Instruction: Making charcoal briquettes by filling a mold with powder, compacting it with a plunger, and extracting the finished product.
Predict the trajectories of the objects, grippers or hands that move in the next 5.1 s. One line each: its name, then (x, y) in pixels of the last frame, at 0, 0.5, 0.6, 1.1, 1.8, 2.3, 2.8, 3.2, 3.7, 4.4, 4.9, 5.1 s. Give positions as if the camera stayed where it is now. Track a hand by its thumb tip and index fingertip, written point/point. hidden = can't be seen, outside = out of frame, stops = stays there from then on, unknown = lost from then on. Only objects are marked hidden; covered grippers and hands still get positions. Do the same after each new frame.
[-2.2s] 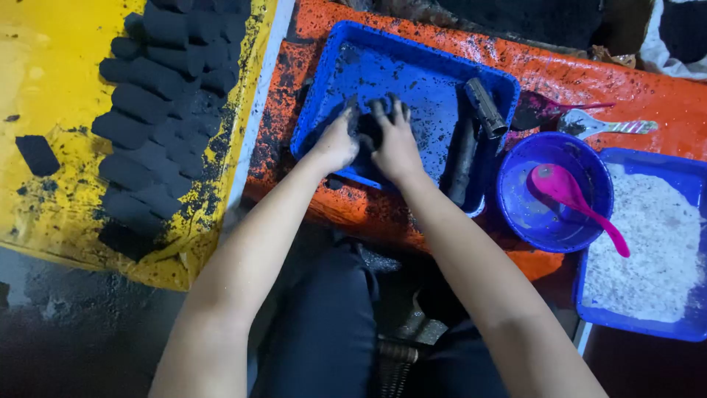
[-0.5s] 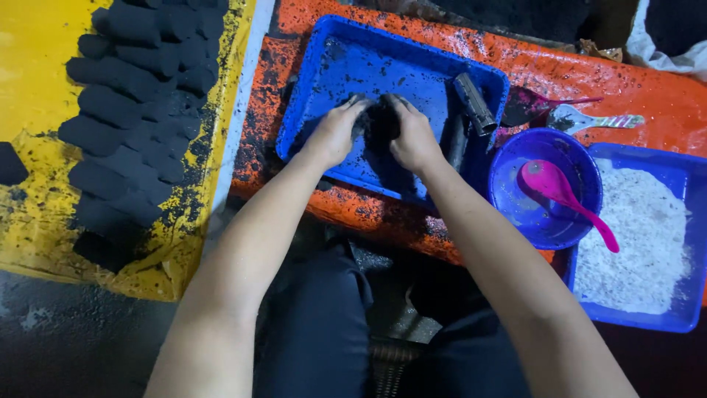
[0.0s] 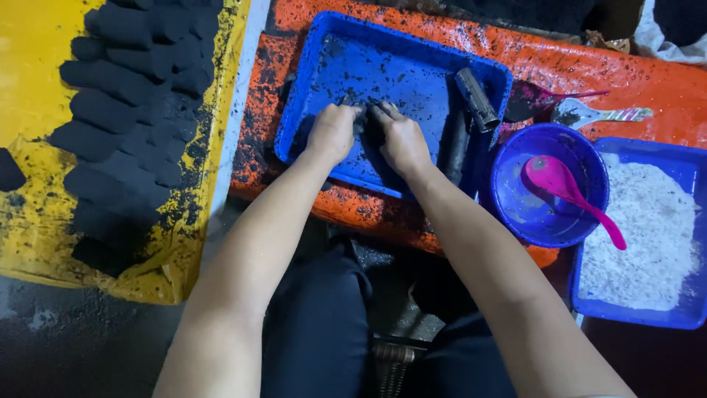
metal tube mold: (476, 99) (476, 99) (476, 99) (476, 99) (476, 99) (478, 91) (476, 96) (432, 103) (406, 124) (408, 128) (433, 111) (434, 116)
clump of damp charcoal powder: (368, 118) (382, 119) (388, 118) (389, 122) (377, 115) (384, 120) (386, 121) (382, 118) (367, 126) (378, 132) (415, 127) (424, 134)
left hand: (348, 126)/(361, 121) (362, 117)/(377, 113) (364, 121)/(375, 120) (365, 114)/(383, 98) (356, 170)/(352, 90) (378, 133)/(368, 90) (371, 114)/(377, 101) (383, 97)/(381, 93) (363, 106)/(363, 98) (369, 116)/(371, 109) (405, 109)/(398, 105) (411, 115)/(404, 111)
right hand: (390, 139)/(371, 108) (407, 136)/(383, 99) (408, 143)/(392, 96) (404, 130)/(404, 104) (394, 166)/(416, 111) (453, 126)/(465, 86) (477, 118)/(471, 107) (448, 135)/(450, 100) (432, 149)/(419, 116) (444, 149)/(437, 131) (438, 139)/(433, 133) (445, 139)/(445, 141)

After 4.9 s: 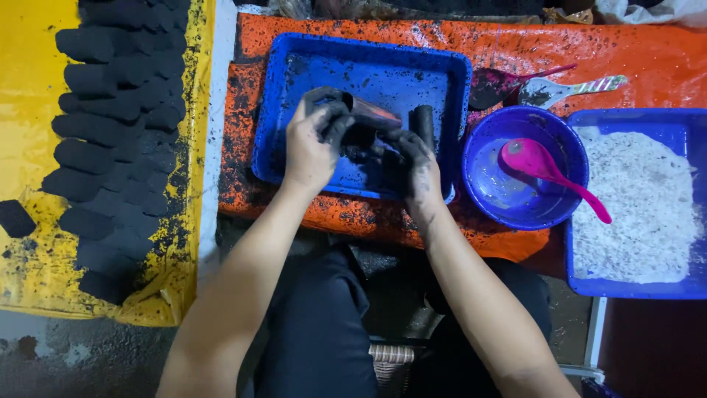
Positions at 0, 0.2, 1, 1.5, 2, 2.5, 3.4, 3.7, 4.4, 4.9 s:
metal tube mold: (373, 114) (380, 119) (375, 126) (395, 130) stops
clump of damp charcoal powder: (348, 133) (356, 138) (356, 139) (340, 109) (340, 109) (358, 126) (374, 108) (387, 118) (388, 130) (367, 130)
left hand: (352, 116)/(345, 113) (359, 120)/(352, 118) (356, 124)/(349, 122) (390, 141)/(396, 135) (377, 128)/(383, 130) (347, 158)/(358, 127) (367, 99)/(392, 96) (365, 112)/(382, 123) (384, 117)/(418, 113) (350, 149)/(359, 107)
right hand: (393, 139)/(387, 134) (406, 138)/(407, 140) (396, 132)/(409, 142) (388, 138)/(393, 117) stops

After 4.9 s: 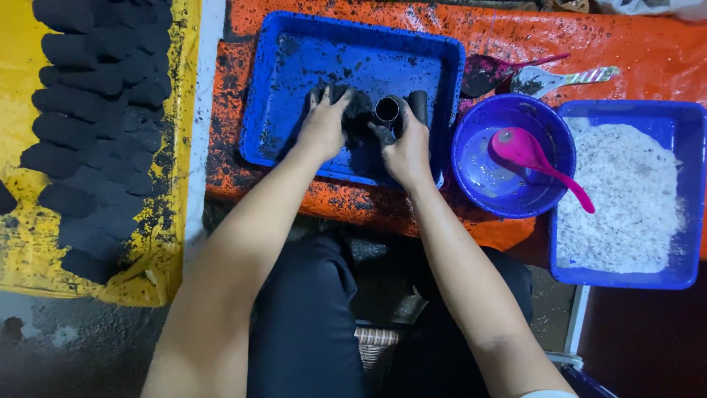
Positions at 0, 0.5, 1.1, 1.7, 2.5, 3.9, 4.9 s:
clump of damp charcoal powder: (357, 113) (353, 102) (374, 104) (379, 109) (364, 114) (376, 103) (367, 107)
left hand: (341, 134)/(351, 91) (332, 107)/(343, 99) (369, 99)/(387, 100) (372, 98)/(389, 96) (347, 135)/(367, 95) (372, 98)/(386, 97) (354, 131)/(374, 119)

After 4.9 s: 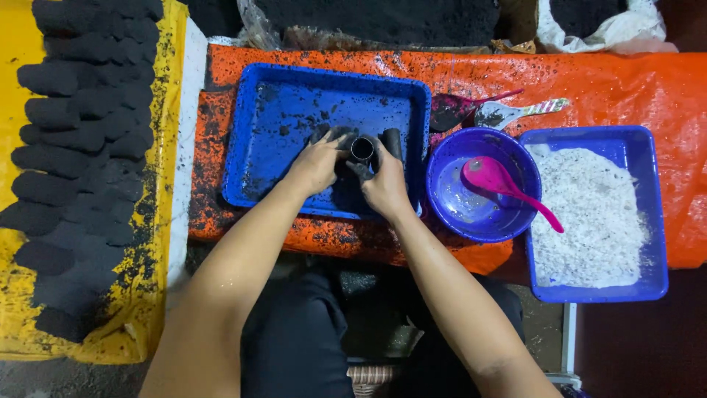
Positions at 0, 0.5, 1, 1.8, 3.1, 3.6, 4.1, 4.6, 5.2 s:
left hand: (333, 169)/(351, 156) (317, 185)/(327, 162) (323, 141)/(333, 140) (345, 141)/(356, 142) (345, 140)/(367, 141) (334, 160)/(340, 127) (320, 162)/(334, 157) (344, 143)/(349, 131) (358, 141)/(371, 136)

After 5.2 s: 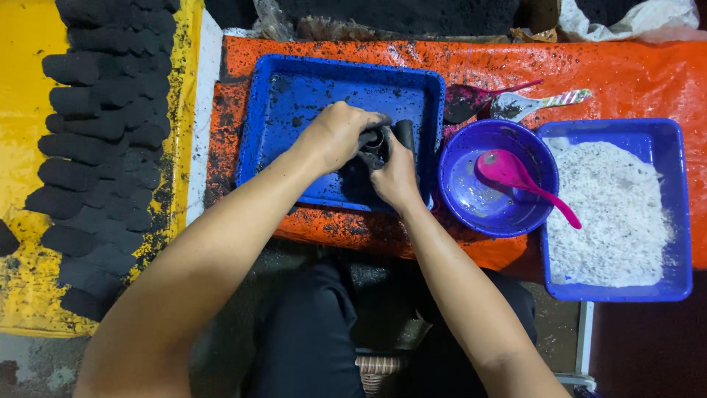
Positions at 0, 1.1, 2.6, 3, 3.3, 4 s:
clump of damp charcoal powder: (363, 138) (343, 155) (341, 151) (351, 130) (363, 134) (365, 137)
left hand: (370, 132)/(384, 128) (344, 181)/(314, 131) (322, 151)/(331, 150) (357, 129)/(366, 125) (352, 128)/(369, 130) (361, 124)/(373, 133)

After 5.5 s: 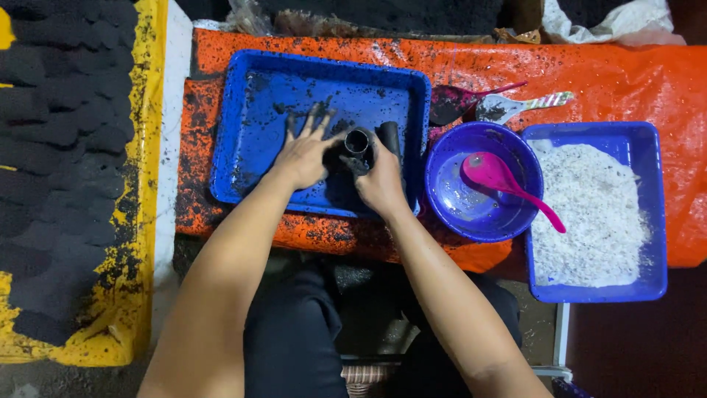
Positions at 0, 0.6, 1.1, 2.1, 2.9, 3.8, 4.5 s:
clump of damp charcoal powder: (336, 156) (330, 152) (327, 151) (349, 138) (350, 139) (334, 152) (335, 152)
left hand: (327, 171)/(349, 135) (313, 179)/(328, 165) (305, 145)/(321, 144) (331, 126)/(358, 130) (335, 127)/(358, 137) (335, 177)/(342, 110) (319, 161)/(343, 144)

